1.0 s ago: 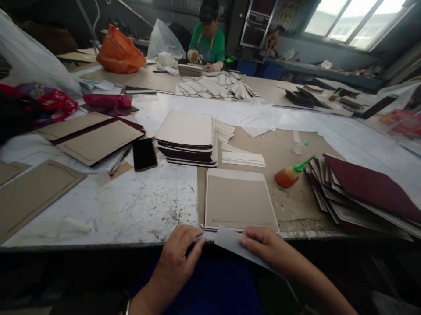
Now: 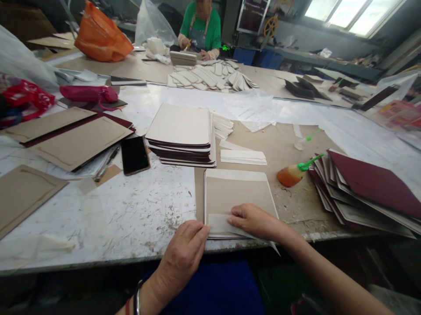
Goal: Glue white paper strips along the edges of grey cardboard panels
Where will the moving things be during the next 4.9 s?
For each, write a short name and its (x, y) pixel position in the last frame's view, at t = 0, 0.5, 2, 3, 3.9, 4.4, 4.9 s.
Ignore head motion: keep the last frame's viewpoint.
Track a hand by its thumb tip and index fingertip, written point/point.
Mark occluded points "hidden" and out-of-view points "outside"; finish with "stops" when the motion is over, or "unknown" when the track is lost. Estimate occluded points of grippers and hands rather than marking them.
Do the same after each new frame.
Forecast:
translucent white strip: (236, 228) (235, 229) (225, 226) (230, 224) (234, 224) (232, 225) (229, 227)
left hand: (201, 237)/(213, 228) (202, 235)/(216, 228) (206, 243)/(216, 237) (207, 244)/(223, 236) (206, 237)/(211, 223) (207, 229)/(207, 221) (211, 219)/(203, 214)
right hand: (230, 220)/(239, 229) (229, 220)/(236, 228) (275, 227)/(285, 233) (292, 226)/(288, 229) (287, 234)/(275, 226) (289, 231)/(275, 224) (292, 231)/(277, 225)

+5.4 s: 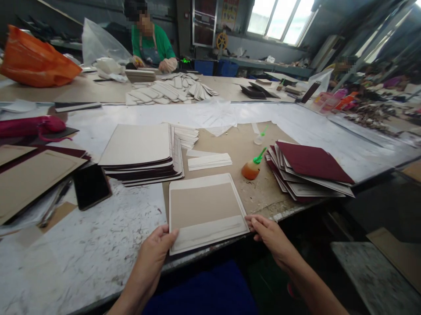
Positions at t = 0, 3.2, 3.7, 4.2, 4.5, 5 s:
translucent white strip: (209, 233) (299, 164) stops
grey panel with white border: (206, 211) (291, 154) stops

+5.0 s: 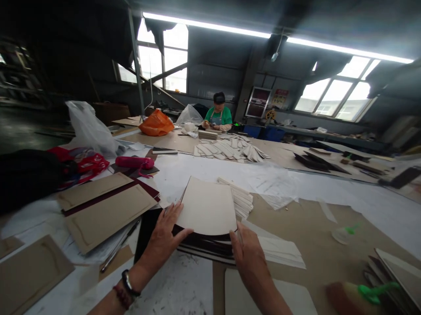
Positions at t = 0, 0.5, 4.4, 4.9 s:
white cover panel: (206, 207) (217, 204) (225, 278) (225, 278)
grey cardboard sheet: (112, 216) (112, 216) (111, 213) (101, 212)
left hand: (188, 228)/(182, 205) (183, 231)/(189, 216) (82, 238)/(87, 240) (64, 232)/(70, 235)
right hand: (233, 233)/(233, 223) (244, 218)/(246, 205) unknown

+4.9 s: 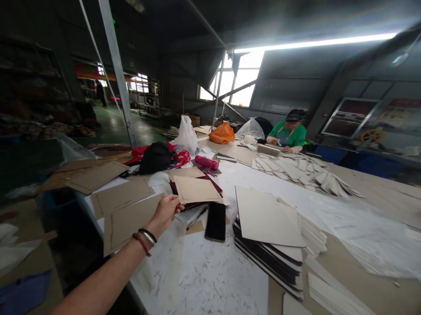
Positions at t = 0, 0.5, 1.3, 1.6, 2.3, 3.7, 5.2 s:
grey cardboard sheet: (197, 190) (274, 251) hidden outside outside outside outside
left hand: (182, 194)/(183, 198) (234, 265)/(222, 262) outside outside outside outside outside

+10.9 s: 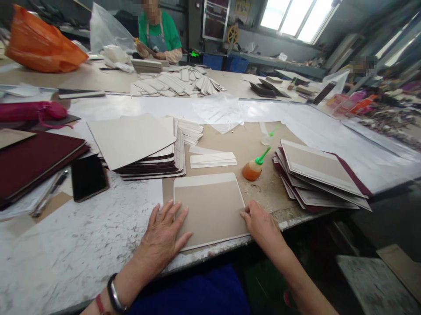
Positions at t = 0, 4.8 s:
left hand: (188, 230)/(188, 210) (187, 291)/(193, 273)

